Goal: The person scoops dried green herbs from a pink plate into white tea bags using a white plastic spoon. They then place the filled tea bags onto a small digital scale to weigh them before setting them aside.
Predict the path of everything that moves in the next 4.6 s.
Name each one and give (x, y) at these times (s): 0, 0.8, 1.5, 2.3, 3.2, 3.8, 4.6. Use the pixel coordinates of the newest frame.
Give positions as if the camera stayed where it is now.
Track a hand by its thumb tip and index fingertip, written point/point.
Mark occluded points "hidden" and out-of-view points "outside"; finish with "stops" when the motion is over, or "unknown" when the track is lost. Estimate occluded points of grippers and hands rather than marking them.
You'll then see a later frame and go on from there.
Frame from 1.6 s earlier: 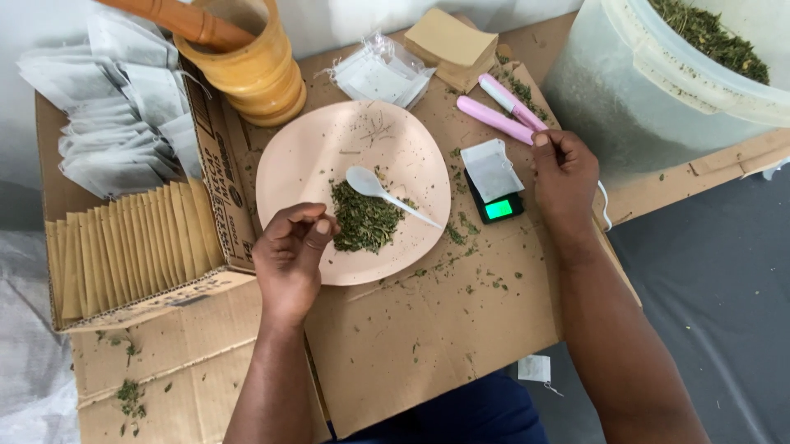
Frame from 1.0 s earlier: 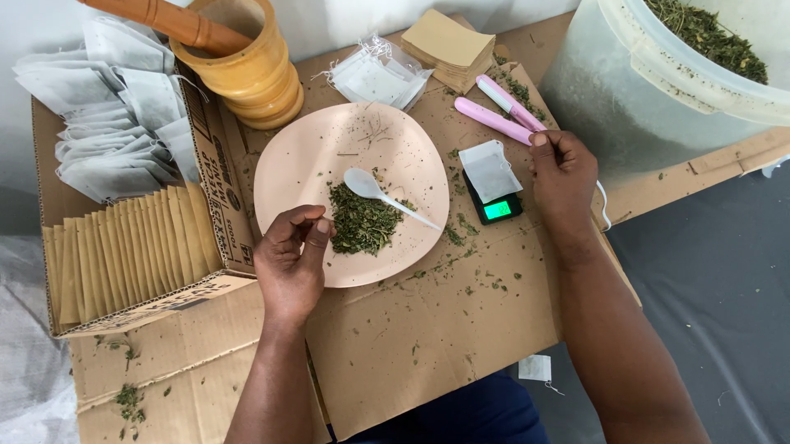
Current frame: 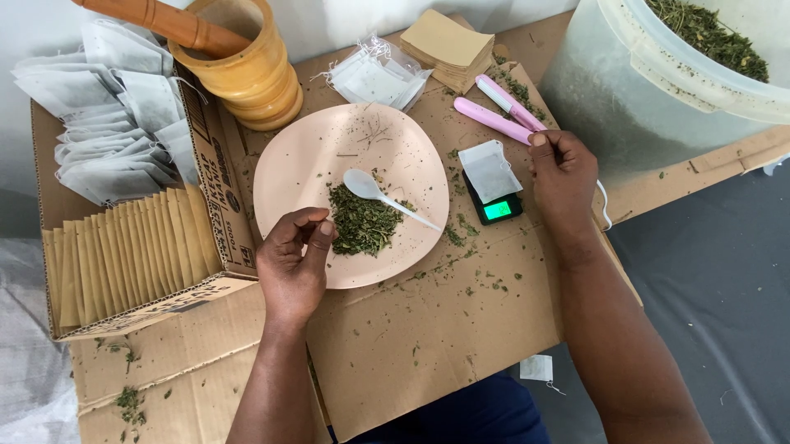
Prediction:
white tea bag: (490, 171) (490, 171) (490, 171) (490, 174) (484, 145) (323, 220) (324, 220)
left hand: (328, 224)/(328, 214) (330, 225)/(328, 215) (331, 225)/(330, 215) (327, 225)/(327, 215) (329, 226)/(328, 213) (350, 246)/(340, 215) (317, 225)/(318, 213)
right hand: (545, 134)/(532, 137) (544, 135)/(531, 139) (538, 132)/(527, 136) (489, 146)/(474, 145) (497, 128)/(480, 122) (309, 199)/(288, 194) (353, 173)/(335, 157)

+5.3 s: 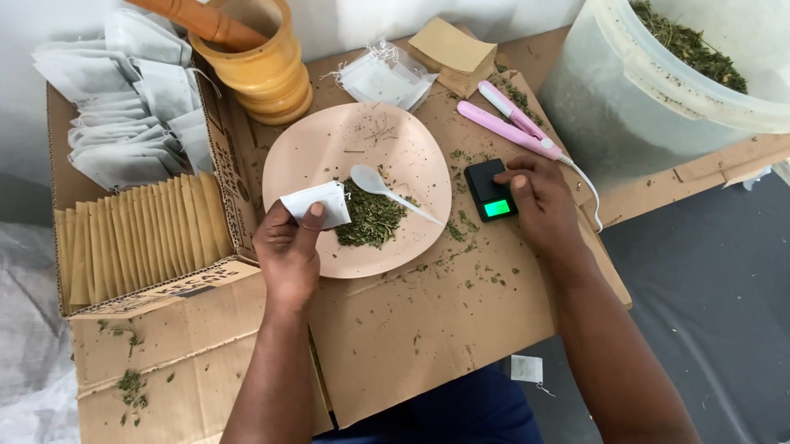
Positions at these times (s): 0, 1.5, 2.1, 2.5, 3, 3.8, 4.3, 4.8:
white tea bag: (318, 205) (322, 207) (323, 207) (323, 207) (324, 208) (353, 221) (450, 174) (504, 166)
left hand: (316, 204)/(316, 198) (322, 206)/(320, 199) (323, 206)/(321, 198) (323, 205)/(321, 198) (323, 206)/(322, 197) (356, 219)/(355, 216) (343, 220)/(345, 207) (347, 221)/(349, 208)
right hand: (523, 173)/(498, 176) (538, 161)/(514, 160) (518, 196)/(514, 164) (519, 195)/(516, 164) (518, 195)/(512, 162) (366, 229)/(353, 202) (464, 191)/(464, 154) (516, 178)/(522, 147)

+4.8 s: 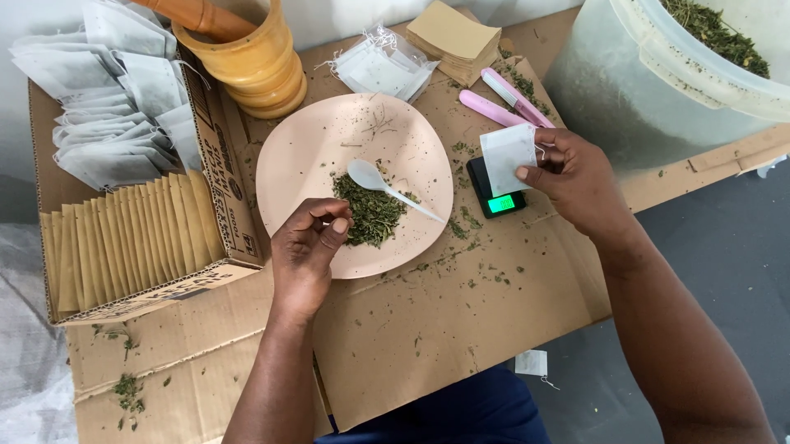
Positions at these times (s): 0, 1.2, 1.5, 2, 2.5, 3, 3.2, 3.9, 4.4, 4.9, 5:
right hand: (521, 172)/(528, 138) (543, 162)/(543, 144) (550, 160)/(548, 146) (553, 157)/(549, 147) (554, 156)/(550, 147) (553, 157)/(549, 147) (552, 157)/(549, 147) (552, 158)/(548, 149) (550, 158)/(546, 149) (541, 151)/(537, 138) (527, 145)/(523, 132)

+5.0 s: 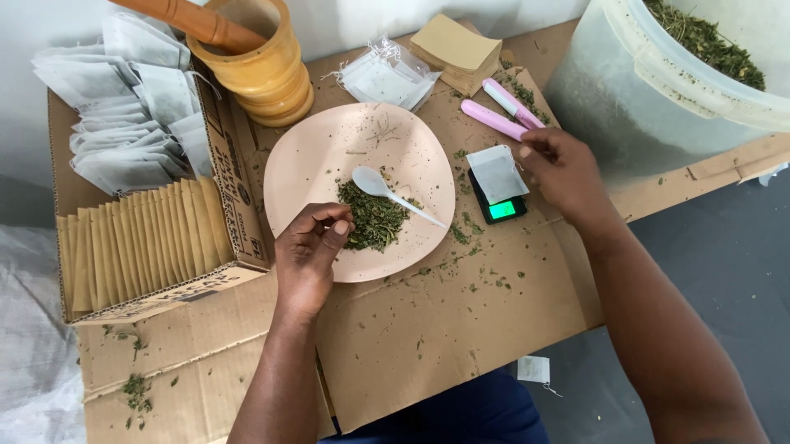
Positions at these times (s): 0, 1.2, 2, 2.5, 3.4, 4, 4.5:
white tea bag: (497, 174) (497, 174) (354, 192) (314, 221) (323, 217) stops
white plastic spoon: (388, 192) (388, 192) (388, 192) (384, 192) (379, 192) (401, 171) (417, 166)
left hand: (343, 224)/(345, 213) (341, 224)/(344, 211) (337, 225)/(311, 188) (318, 213)/(311, 208) (303, 211)/(308, 218) stops
right hand: (526, 153)/(522, 140) (506, 146)/(503, 131) (372, 166)/(370, 144) (333, 204)/(330, 188) (398, 205)/(392, 191) (426, 179)/(414, 168) (446, 162)/(430, 158)

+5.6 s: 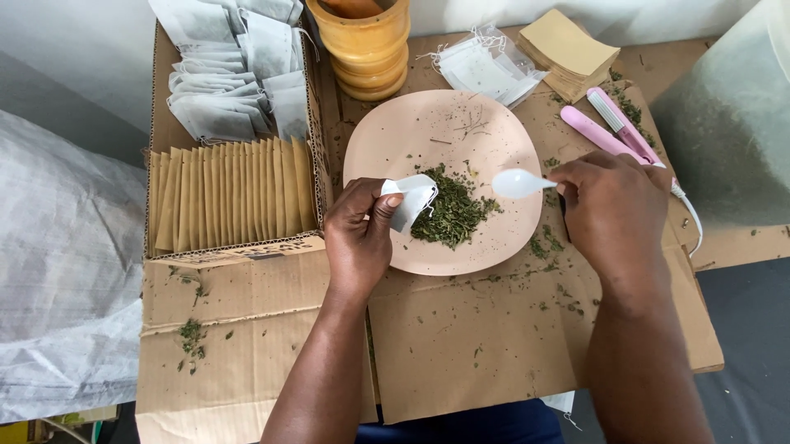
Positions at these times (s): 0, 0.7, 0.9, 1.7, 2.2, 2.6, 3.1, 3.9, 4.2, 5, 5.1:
white tea bag: (411, 200) (412, 200) (411, 200) (411, 200) (411, 200) (413, 201) (413, 200) (412, 200) (421, 206) (435, 228) (435, 227)
white plastic spoon: (536, 183) (517, 192) (518, 188) (518, 191) (522, 192) (513, 197) (517, 194) (514, 200) (514, 191) (484, 180) (483, 179)
left hand: (395, 192)/(397, 195) (395, 189)/(399, 196) (395, 189)/(399, 196) (395, 191)/(398, 197) (397, 193)/(399, 198) (396, 191)/(399, 198) (396, 190)/(400, 196) (398, 193)/(400, 199) (406, 197)/(411, 198) (426, 209)/(430, 222) (426, 208)/(427, 225)
right hand: (571, 184)/(549, 176) (542, 187)/(528, 187) (546, 186)/(534, 184) (551, 185)/(530, 184) (554, 187)/(533, 184) (541, 193)/(527, 191) (544, 189)/(532, 189) (553, 195)/(529, 190) (555, 186)/(536, 179) (522, 169)/(502, 163) (524, 171)/(502, 166)

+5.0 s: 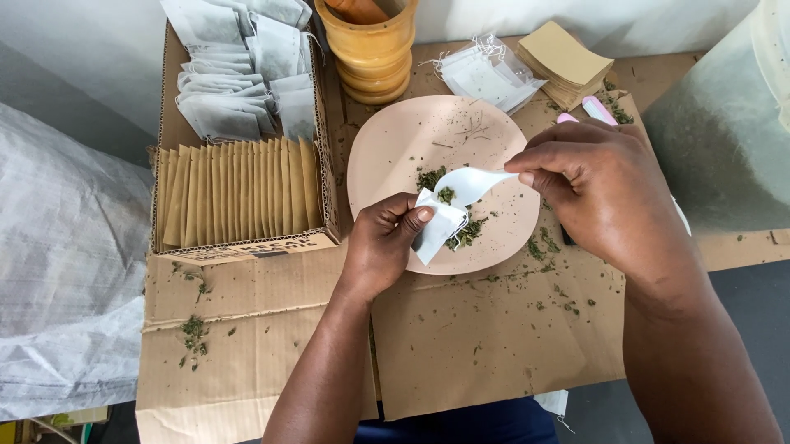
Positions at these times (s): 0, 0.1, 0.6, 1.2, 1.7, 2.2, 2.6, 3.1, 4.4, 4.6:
white tea bag: (437, 227) (437, 226) (441, 214) (440, 203) (440, 206) (436, 207) (411, 199) (402, 197) stops
white plastic spoon: (486, 180) (485, 180) (475, 178) (461, 179) (468, 187) (468, 183) (515, 173) (525, 186) (513, 199) (514, 198)
left hand: (428, 208)/(432, 222) (429, 208)/(429, 224) (426, 202)/(419, 228) (421, 200)/(433, 209) (421, 200)/(435, 197) (415, 199)/(431, 199) (389, 186)/(402, 186) (380, 184)/(392, 182) stops
right hand: (522, 170)/(503, 164) (524, 172)/(504, 167) (518, 161)/(490, 175) (522, 156)/(484, 175) (508, 173)/(483, 185) (508, 170)/(488, 181) (551, 171)/(532, 169) (557, 192)/(540, 181) (546, 198)/(525, 193) (545, 196)/(527, 192)

